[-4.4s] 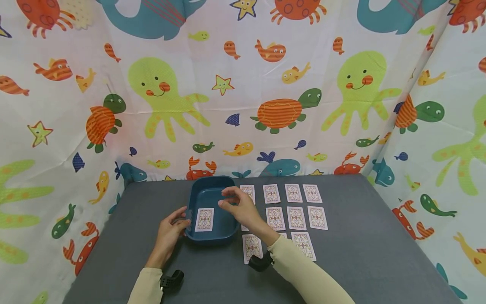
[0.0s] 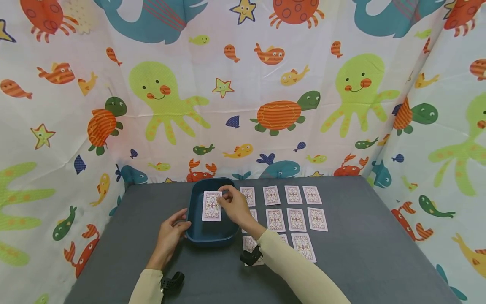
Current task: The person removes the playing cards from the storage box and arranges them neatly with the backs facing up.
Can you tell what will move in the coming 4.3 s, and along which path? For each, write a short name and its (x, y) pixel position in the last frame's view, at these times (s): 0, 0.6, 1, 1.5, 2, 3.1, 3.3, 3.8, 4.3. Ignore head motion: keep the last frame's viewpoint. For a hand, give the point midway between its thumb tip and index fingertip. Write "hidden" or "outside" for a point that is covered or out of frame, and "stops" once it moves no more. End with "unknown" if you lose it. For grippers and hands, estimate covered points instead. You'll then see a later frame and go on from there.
playing card with red patterned back: (212, 206) (237, 211) (251, 216) (271, 221) (291, 228) (325, 242) stops
right hand: (220, 194) (245, 198) (258, 202) (278, 207) (297, 215) (329, 228) (332, 231) stops

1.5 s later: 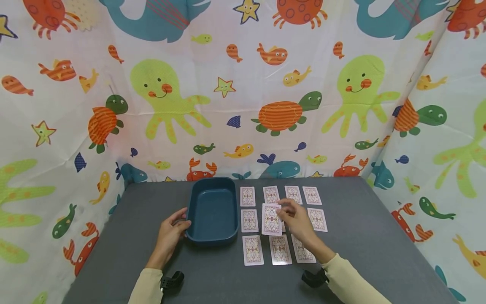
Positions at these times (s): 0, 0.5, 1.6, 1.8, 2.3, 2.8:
playing card with red patterned back: (272, 220) (291, 227) (326, 242) (329, 244) stops
right hand: (278, 206) (297, 214) (329, 228) (332, 231) stops

